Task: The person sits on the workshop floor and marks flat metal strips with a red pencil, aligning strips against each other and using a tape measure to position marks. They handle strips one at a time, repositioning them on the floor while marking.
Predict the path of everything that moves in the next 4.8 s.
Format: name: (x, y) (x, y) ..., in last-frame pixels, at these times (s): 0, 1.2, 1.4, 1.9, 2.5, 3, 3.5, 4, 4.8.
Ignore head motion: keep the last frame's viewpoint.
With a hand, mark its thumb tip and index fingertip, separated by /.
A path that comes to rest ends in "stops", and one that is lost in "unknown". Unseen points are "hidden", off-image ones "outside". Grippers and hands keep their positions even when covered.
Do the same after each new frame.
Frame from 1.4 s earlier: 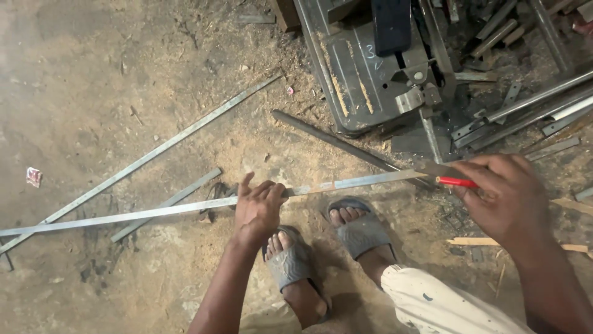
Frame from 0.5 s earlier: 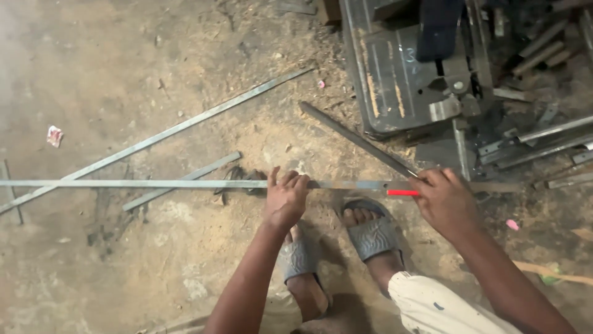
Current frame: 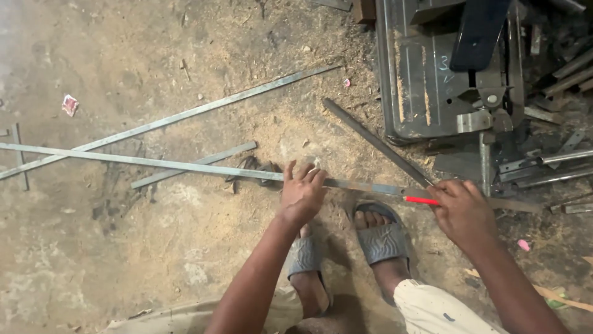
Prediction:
red pencil: (422, 200) (419, 199) (418, 198) (432, 204) (496, 228) stops
long flat metal strip: (269, 175) (324, 175) (333, 179) (278, 175) stops
left hand: (327, 189)/(326, 171) (400, 193)/(405, 183) (401, 194)/(416, 184) (410, 198)/(422, 196) stops
right hand: (441, 208)/(430, 187) (440, 207)/(438, 201) (437, 203)/(437, 200) (448, 210)/(445, 198) (474, 214)/(477, 202) (471, 219)/(472, 204) (471, 216)/(473, 202) (471, 222)/(471, 209) (471, 221)/(473, 209)

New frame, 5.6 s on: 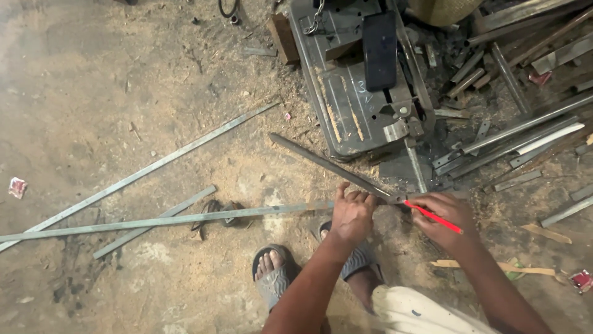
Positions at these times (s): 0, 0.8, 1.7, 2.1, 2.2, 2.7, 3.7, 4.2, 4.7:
red pencil: (434, 216) (420, 211) (420, 214) (423, 216) (401, 231) (383, 229) (379, 215) (371, 212) (378, 213)
left hand: (369, 211)/(374, 199) (369, 211)/(379, 198) (370, 208)/(380, 199) (371, 208)/(379, 200) (372, 207)/(379, 198) (355, 208)/(357, 195) (353, 207)/(355, 199) stops
right hand: (414, 214)/(411, 203) (406, 213)/(405, 200) (405, 214)/(404, 201) (407, 216)/(406, 207) (396, 228)/(393, 216) (387, 238)/(392, 231) (364, 216)/(363, 203) stops

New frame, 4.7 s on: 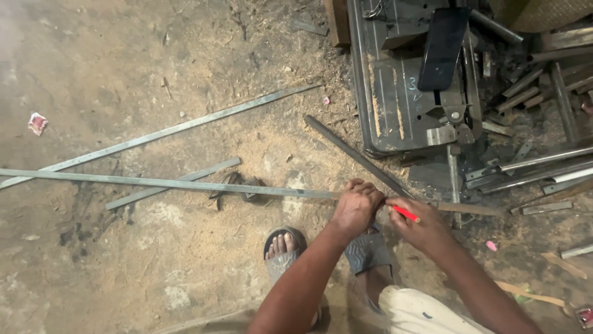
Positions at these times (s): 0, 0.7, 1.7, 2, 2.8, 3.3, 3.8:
red pencil: (404, 212) (432, 194) (464, 209) (451, 214) (510, 212) (511, 214) (504, 210)
long flat metal strip: (253, 189) (251, 188) (275, 188) (272, 188) (281, 190) (277, 189) (273, 191)
short rusty metal strip with holes: (408, 203) (409, 201) (461, 203) (459, 209) (459, 207) (461, 208) (456, 205)
left hand: (376, 204)/(381, 197) (377, 203)/(381, 197) (361, 213)/(355, 191) (345, 209)/(342, 191) (339, 205)/(335, 184) (338, 205)/(333, 185) (342, 211)/(341, 192)
right hand: (388, 213)/(386, 200) (422, 200)/(424, 193) (485, 219)/(474, 199) (472, 222)/(459, 201) (499, 215)/(501, 211) (495, 213)/(497, 213) (491, 209)/(496, 209)

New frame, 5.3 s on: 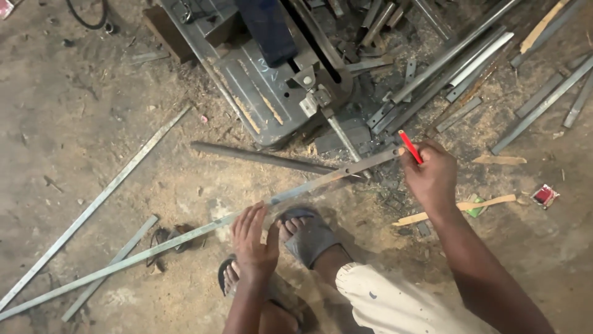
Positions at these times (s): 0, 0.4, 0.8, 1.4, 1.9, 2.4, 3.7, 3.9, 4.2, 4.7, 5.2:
red pencil: (410, 147) (412, 145) (413, 144) (426, 139) (428, 135) (419, 144) (429, 155) (422, 153) (422, 154) (424, 153) (433, 145)
short rusty metal strip with holes: (372, 161) (373, 160) (376, 157) (379, 157) (384, 150) stops
left hand: (275, 222)/(264, 206) (328, 193)/(321, 172) (342, 177)/(343, 170) (345, 176)/(345, 165) (379, 166)/(382, 160) (378, 164)/(378, 153) (376, 167)/(383, 153) (374, 165)/(385, 152) (373, 165)/(386, 150) (375, 163)/(386, 152) (377, 162)/(385, 154)
right hand: (404, 151)/(409, 152) (404, 150)/(410, 152) (404, 148)/(411, 150) (405, 149)/(406, 146) (407, 145)/(409, 146) (406, 153)/(407, 129) (413, 158)/(413, 143) (407, 158)/(407, 144) (406, 159)/(402, 143) (408, 159)/(404, 143) (411, 154)/(413, 142)

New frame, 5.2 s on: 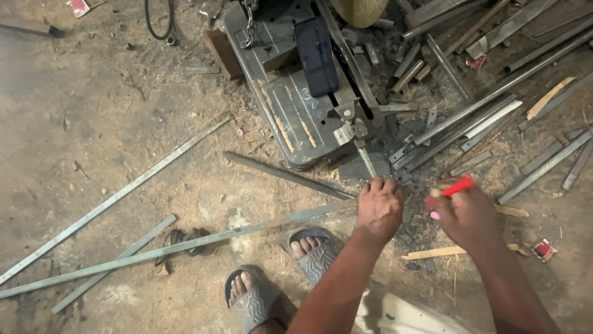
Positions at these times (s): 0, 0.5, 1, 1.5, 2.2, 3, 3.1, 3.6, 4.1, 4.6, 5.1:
red pencil: (451, 190) (411, 196) (408, 197) (404, 206) (390, 207) (393, 201) (391, 202) (461, 187) (409, 183) (315, 195) (324, 255)
long flat metal strip: (209, 239) (212, 236) (212, 237) (209, 235) (204, 235) (199, 236) (200, 237) (186, 240) (186, 240) (118, 276) outside
short rusty metal strip with holes: (404, 187) (399, 190) (399, 191) (398, 191) (398, 190) (397, 187) (399, 187) (402, 181) (211, 269) (277, 274) (265, 293)
left hand: (395, 199)/(403, 192) (384, 207)/(388, 187) (368, 205)/(368, 190) (369, 202)/(369, 191) (369, 201)/(369, 191) (371, 200)/(372, 192) (370, 200)/(371, 192) (370, 196)/(378, 188) (195, 285)/(202, 277) (257, 261)/(260, 264) (262, 268)/(253, 251)
right hand: (431, 195)/(432, 185) (409, 211)/(420, 216) (408, 210)/(416, 209) (390, 204)/(390, 194) (380, 203)/(379, 195) (383, 202)/(382, 192) (384, 204)/(381, 193) (446, 184)/(447, 179) (414, 198)/(421, 197) (333, 196)/(329, 188) (365, 260)/(346, 229)

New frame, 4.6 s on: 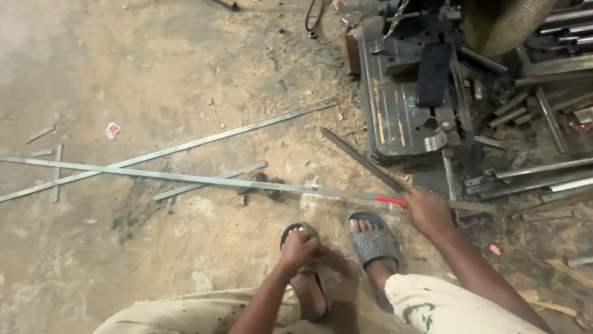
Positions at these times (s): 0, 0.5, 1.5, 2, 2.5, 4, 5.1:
red pencil: (390, 200) (415, 219) (480, 226) (437, 231) (467, 201) (379, 223) (408, 198)
long flat metal strip: (246, 184) (206, 206) (157, 222) (152, 231) (158, 219) (151, 221) (139, 224)
short rusty metal strip with holes: (331, 258) (332, 255) (319, 243) stops
left hand: (316, 241)/(316, 246) (333, 236)/(325, 223) (405, 223)/(410, 216) (416, 231)/(421, 221) (389, 201)/(395, 207) (430, 211)/(442, 206) (369, 194)/(393, 196)
right hand: (407, 205)/(405, 198) (455, 228)/(444, 201) (493, 230)/(495, 192) (464, 243)/(457, 222) (470, 222)/(469, 184) (394, 241)/(387, 188) (415, 223)/(421, 188)

